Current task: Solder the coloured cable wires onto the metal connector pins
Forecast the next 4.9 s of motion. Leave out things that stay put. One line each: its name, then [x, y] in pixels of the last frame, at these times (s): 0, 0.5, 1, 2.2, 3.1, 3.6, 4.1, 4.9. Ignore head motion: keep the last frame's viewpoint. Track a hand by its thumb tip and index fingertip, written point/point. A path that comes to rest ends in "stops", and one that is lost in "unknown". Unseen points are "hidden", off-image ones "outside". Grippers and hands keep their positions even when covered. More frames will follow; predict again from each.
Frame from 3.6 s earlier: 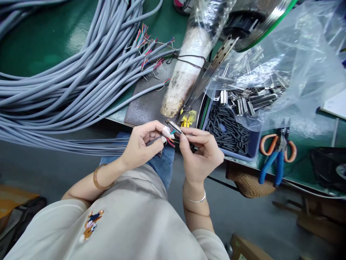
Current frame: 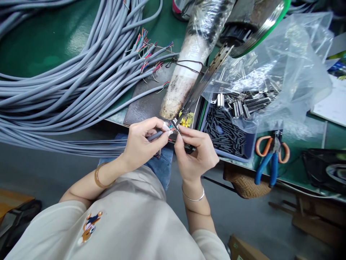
grey cable with metal connector attached: [174, 126] [174, 124] [175, 127] [175, 125] [176, 130] [181, 150] [176, 146] [174, 126]
solder wire: hidden hidden [208, 126] [197, 111] [199, 116] [202, 122] [196, 123] [197, 109]
left hand: [168, 133]/[166, 135] [169, 130]/[167, 133] [168, 133]/[166, 135] [170, 130]/[165, 132] [177, 135]/[166, 134] [170, 164]/[177, 166] [174, 153]/[164, 150] [167, 131]/[166, 135]
right hand: [176, 135]/[178, 140] [175, 132]/[177, 134] [210, 150]/[208, 139] [177, 135]/[180, 139] [180, 146]/[185, 149] [184, 143]/[189, 149] [190, 150]/[194, 153] [176, 135]/[177, 139]

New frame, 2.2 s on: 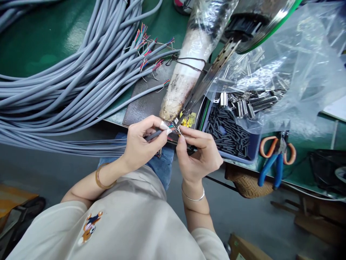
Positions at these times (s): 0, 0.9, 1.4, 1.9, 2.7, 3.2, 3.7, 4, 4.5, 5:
grey cable with metal connector attached: [175, 126] [176, 131] [182, 152] [176, 148] [175, 127] [175, 127] [176, 126] [178, 125] [179, 132] [169, 145]
solder wire: [199, 112] [200, 116] [204, 123] [198, 124] [199, 109] [199, 108] [198, 108] [198, 107] [200, 117] [221, 148]
left hand: [170, 131]/[165, 134] [177, 137]/[166, 135] [170, 167]/[176, 169] [174, 155]/[163, 152] [167, 132]/[166, 136] [168, 132]/[166, 135] [168, 130]/[170, 137] [168, 131]/[171, 137] [167, 143]/[177, 141] [165, 154]/[161, 147]
right hand: [178, 136]/[180, 141] [181, 147]/[186, 151] [184, 145]/[189, 151] [191, 152]/[195, 155] [177, 136]/[178, 141] [174, 138]/[177, 143] [176, 134]/[177, 136] [176, 135]/[178, 139] [180, 143]/[181, 148] [224, 204]/[194, 182]

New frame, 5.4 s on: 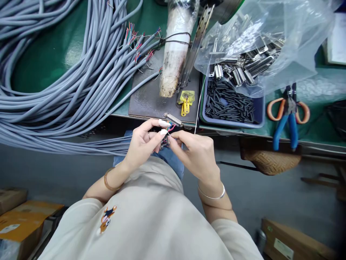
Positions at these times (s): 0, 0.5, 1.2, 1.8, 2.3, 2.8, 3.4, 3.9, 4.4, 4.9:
grey cable with metal connector attached: [172, 121] [198, 150] [176, 127] [176, 120] [174, 115] [174, 120] [180, 122] [183, 125] [179, 118] [176, 112]
solder wire: [199, 108] [257, 94] [222, 90] [199, 88] [193, 91] [194, 90] [194, 91] [196, 92] [192, 95] [193, 99]
small black sleeve: hidden hidden [230, 99] [188, 124] [179, 127] [177, 127] hidden hidden hidden hidden
left hand: [168, 131]/[169, 127] [190, 162]/[196, 162] [175, 136]/[176, 135] [178, 128]/[178, 128] [173, 131]/[176, 125] [170, 138]/[172, 128] [181, 139]/[182, 137] [179, 138]/[179, 138] [175, 127]/[171, 130] [173, 120]/[167, 123]
right hand: [169, 137]/[170, 141] [280, 111]/[255, 114] [232, 101]/[233, 103] [195, 124]/[189, 127] [185, 126]/[180, 129] [183, 129]/[179, 127] [186, 121]/[184, 114] [184, 124]/[180, 116] [195, 120]/[188, 113] [211, 119]/[218, 110]

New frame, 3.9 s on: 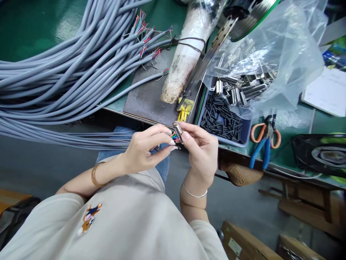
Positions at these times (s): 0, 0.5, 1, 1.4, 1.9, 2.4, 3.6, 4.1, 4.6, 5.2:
grey cable with metal connector attached: [178, 132] [174, 125] [173, 118] [174, 113] [175, 110] [175, 110] [171, 123] [172, 135] [150, 144] hidden
solder wire: [198, 103] [194, 105] [194, 110] [192, 97] [190, 98] hidden [190, 110] [204, 108] [218, 109] [239, 111]
grey cable with coloured wire ends: [148, 79] [148, 79] [148, 79] [148, 79] [148, 79] [148, 79] [148, 79] [148, 79] [145, 75] [157, 128]
left hand: [173, 146]/[172, 146] [170, 134]/[165, 137] [169, 126]/[163, 129] [168, 118]/[163, 120] [171, 114]/[165, 118] [172, 113]/[164, 118] [168, 124]/[169, 125] [168, 141]/[167, 142] [136, 80]/[140, 81] [154, 129]/[154, 128]
right hand: [180, 132]/[176, 124] [191, 132]/[186, 123] [207, 133]/[216, 126] [180, 121]/[182, 127] [179, 116]/[180, 119] [177, 115]/[177, 117] [192, 127]/[194, 126] [211, 134]/[223, 133] unknown

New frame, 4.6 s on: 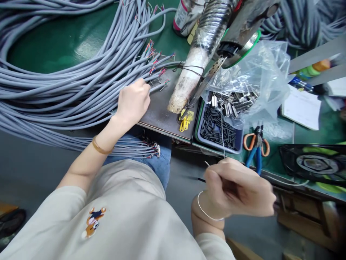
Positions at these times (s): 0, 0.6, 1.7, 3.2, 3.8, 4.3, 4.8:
solder wire: [218, 119] [234, 122] [201, 114] [195, 111] [195, 112] stops
grey cable with coloured wire ends: [154, 89] [165, 134] [170, 139] [173, 137] [172, 136] [171, 140] [171, 139]
left hand: [146, 92]/[148, 93] [162, 135]/[161, 134] [180, 140]/[175, 141] [183, 142]/[178, 144] [182, 138]/[175, 138] [179, 143]/[177, 142] [187, 148]/[175, 141]

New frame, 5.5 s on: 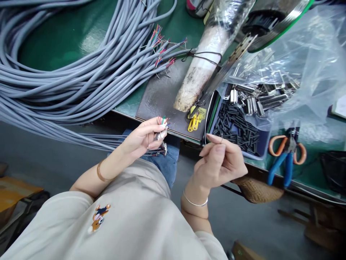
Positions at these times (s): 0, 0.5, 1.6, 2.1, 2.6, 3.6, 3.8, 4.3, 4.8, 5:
solder wire: [207, 119] [201, 116] hidden hidden hidden [217, 120] [211, 121] [216, 110] stops
grey cable with coloured wire ends: [162, 127] [171, 133] [164, 125] [170, 129] [172, 136] [177, 131] [179, 133] [177, 128] [179, 122] [180, 121]
metal pin connector: hidden hidden hidden hidden [256, 107] [228, 135] [213, 137] [192, 131] [193, 126] [195, 125]
left hand: [169, 127]/[163, 127] [181, 141]/[168, 136] [173, 130]/[162, 128] [179, 136]/[168, 132] [183, 144]/[170, 137] [190, 138]/[174, 135] [193, 139]/[176, 136] [190, 133]/[176, 133] [191, 125]/[177, 127] [191, 124]/[177, 126]
right hand: [218, 144]/[209, 135] [183, 140]/[178, 128] [246, 106]/[249, 106] [248, 105]/[243, 106] [254, 112]/[250, 112] [231, 139]/[234, 152] [214, 141]/[217, 151] [194, 141]/[195, 142] [190, 137]/[191, 141] [190, 136]/[192, 139]

